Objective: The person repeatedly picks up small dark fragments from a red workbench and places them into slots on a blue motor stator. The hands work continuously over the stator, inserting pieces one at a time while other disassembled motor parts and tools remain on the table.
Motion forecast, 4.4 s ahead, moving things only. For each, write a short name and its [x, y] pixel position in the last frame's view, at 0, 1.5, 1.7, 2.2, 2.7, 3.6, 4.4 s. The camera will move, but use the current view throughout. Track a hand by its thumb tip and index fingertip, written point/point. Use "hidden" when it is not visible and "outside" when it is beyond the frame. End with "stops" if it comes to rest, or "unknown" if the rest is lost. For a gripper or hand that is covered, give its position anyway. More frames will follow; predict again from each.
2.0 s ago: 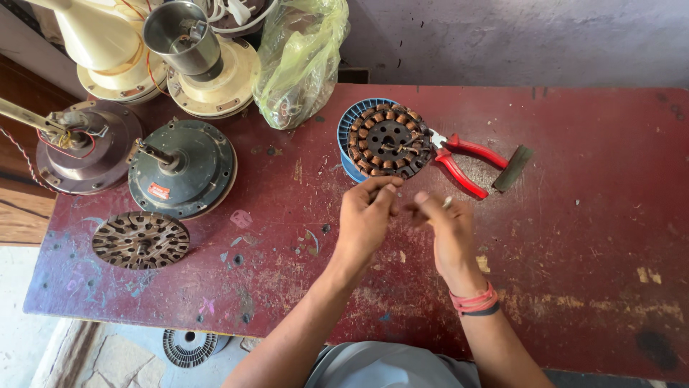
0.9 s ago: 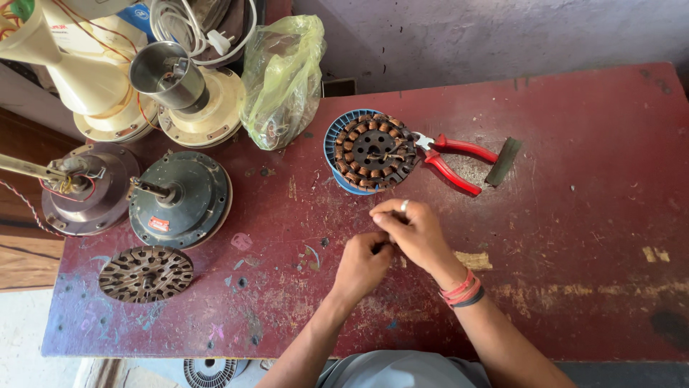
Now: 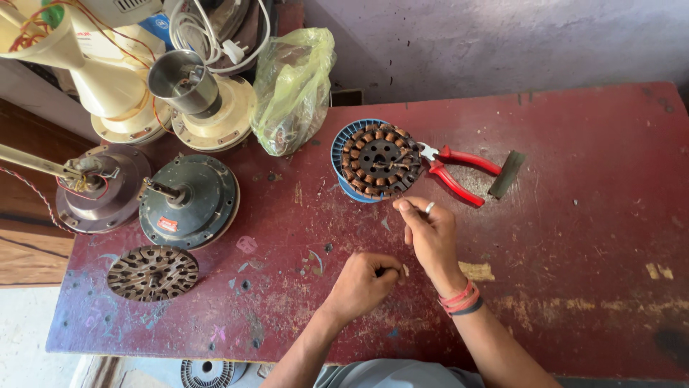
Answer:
thin copper wire: [399, 235] [398, 246] [398, 243] [365, 233] [359, 228] [359, 245] [345, 251]
left hand: [392, 273]/[401, 275] [388, 303]/[396, 310] [389, 296]/[396, 300] [355, 240]/[351, 264] [354, 230]/[360, 247] [357, 219]/[350, 217] [310, 200]/[324, 223]
right hand: [403, 203]/[395, 204] [403, 201]/[395, 204] [403, 202]/[399, 202] [376, 231]/[372, 220] [375, 228]/[368, 219] [359, 276]/[371, 235] [357, 278]/[358, 259]

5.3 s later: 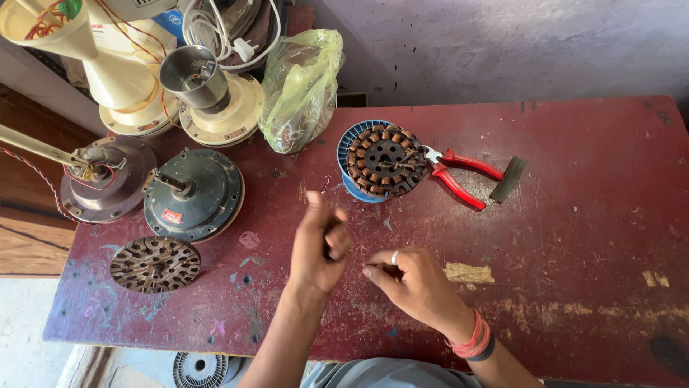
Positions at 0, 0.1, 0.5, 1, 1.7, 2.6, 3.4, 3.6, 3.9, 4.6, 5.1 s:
thin copper wire: [350, 253] [360, 246] [349, 236] [366, 242] [363, 225] hidden hidden hidden hidden [397, 228] [394, 219]
left hand: [304, 183]/[338, 212] [360, 217]/[359, 227] [329, 197]/[329, 225] [351, 204]/[355, 243] [337, 198]/[354, 218] [358, 227]/[372, 206] [359, 204]/[381, 220] [351, 201]/[374, 227] [370, 214]/[388, 224] [382, 204]/[391, 226] [411, 238]/[403, 231]
right hand: [367, 273]/[368, 272] [368, 270]/[369, 269] [376, 255]/[376, 256] [386, 244]/[390, 245] [377, 243]/[382, 233] [371, 254]/[360, 238] [367, 251]/[366, 228] [375, 259]/[364, 236] [379, 264]/[370, 247] [412, 238]/[409, 238] [402, 219]/[398, 215]

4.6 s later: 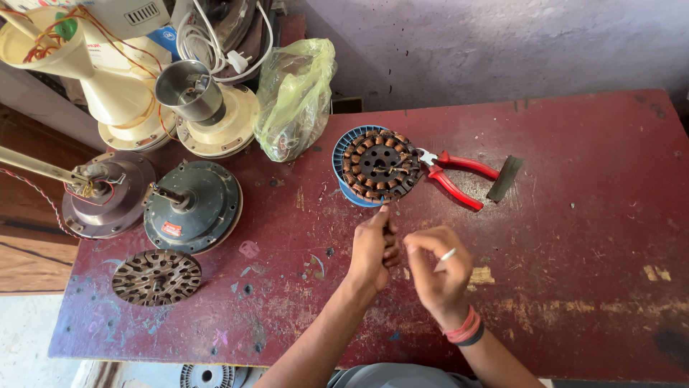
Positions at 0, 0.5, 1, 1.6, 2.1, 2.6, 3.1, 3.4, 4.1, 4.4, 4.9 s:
thin copper wire: [396, 232] [394, 222] [402, 224] [408, 176] [409, 178] [413, 176] [408, 177] [391, 189] [411, 173] [402, 170] [415, 165]
left hand: [381, 208]/[391, 230] [412, 240]/[403, 234] [397, 228]/[398, 232] [407, 200]/[412, 193] [404, 202]/[413, 183] [409, 201]/[418, 186] [391, 185]/[400, 184] [392, 170]/[398, 176] [405, 195]/[412, 191] [394, 170]/[396, 187] [401, 171]/[410, 170]
right hand: [411, 241]/[409, 241] [401, 222]/[398, 218] [414, 236]/[409, 228] [414, 184]/[407, 183] [412, 171]/[411, 173] [416, 164]/[418, 170] [418, 167]/[419, 174] [389, 201]/[397, 206] [417, 167]/[412, 162] [411, 174]/[405, 167] [431, 163]/[425, 156]

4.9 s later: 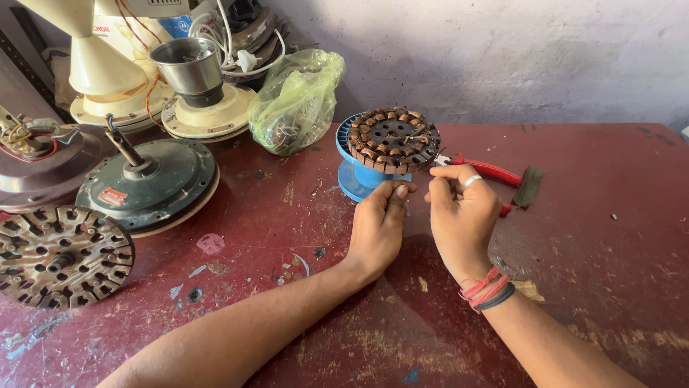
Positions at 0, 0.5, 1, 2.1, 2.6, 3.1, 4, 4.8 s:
thin copper wire: [421, 181] [422, 185] [419, 186] [418, 184] [421, 189] [409, 193] [407, 202] [416, 187]
left hand: [406, 187]/[414, 191] [413, 194]/[403, 226] [412, 207]/[414, 197] [413, 198]/[418, 195] [409, 221]/[415, 224] [393, 196]/[397, 217] [402, 184]/[393, 216] [423, 208]/[421, 203]
right hand: [439, 177]/[433, 170] [432, 178]/[426, 177] [425, 172]/[424, 173] [428, 174]/[423, 182] [427, 175]/[424, 169] [422, 185]/[419, 186] [419, 207]/[407, 203] [423, 179]/[418, 176]

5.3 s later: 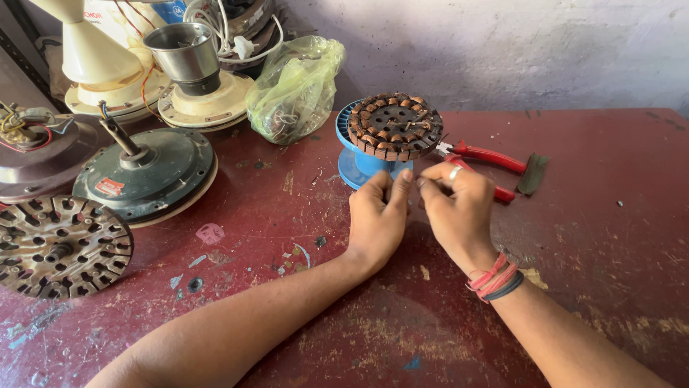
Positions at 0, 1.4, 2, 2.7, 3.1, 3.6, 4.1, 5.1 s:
thin copper wire: [415, 181] [406, 176] [428, 183] [411, 183] [401, 182] [421, 179] [407, 185] [407, 183]
left hand: [410, 171]/[397, 202] [414, 194]/[423, 184] [422, 215]/[434, 213] [406, 175]/[401, 177] [385, 167]/[388, 173] [422, 199]/[429, 192] [401, 172]/[396, 180] [400, 168]/[394, 179]
right hand: [426, 178]/[420, 179] [410, 169]/[403, 160] [429, 165]/[425, 160] [418, 180]/[416, 188] [420, 179]/[412, 188] [432, 169]/[420, 165] [408, 184]/[413, 203] [408, 186]/[410, 195]

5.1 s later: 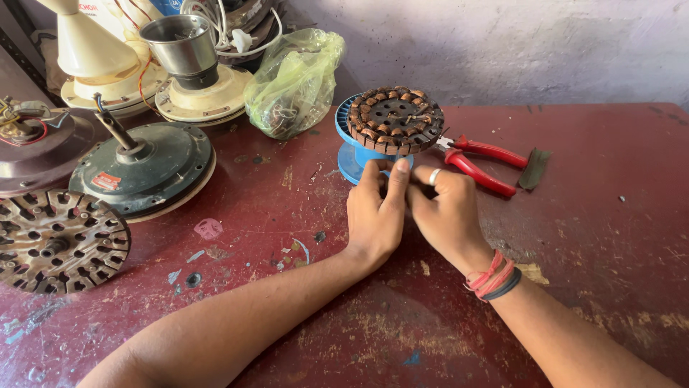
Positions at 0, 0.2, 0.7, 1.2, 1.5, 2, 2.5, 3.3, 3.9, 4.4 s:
thin copper wire: [407, 178] [404, 181] [414, 170] [431, 175] [428, 178] [405, 184] [421, 170] [403, 184] [414, 171] [424, 171]
left hand: [400, 163]/[394, 174] [399, 161]/[399, 167] [424, 192]/[423, 188] [427, 194]/[427, 200] [434, 195]/[419, 227] [402, 162]/[400, 166] [421, 198]/[431, 188] [386, 168]/[395, 198] [413, 183]/[417, 183] [414, 194]/[426, 189]
right hand: [408, 181]/[410, 190] [419, 184]/[405, 184] [420, 163]/[414, 160] [450, 157]/[442, 159] [427, 161]/[424, 155] [406, 190]/[403, 201] [428, 161]/[422, 154] [413, 182]/[405, 188] [420, 162]/[414, 170] [431, 161]/[423, 151]

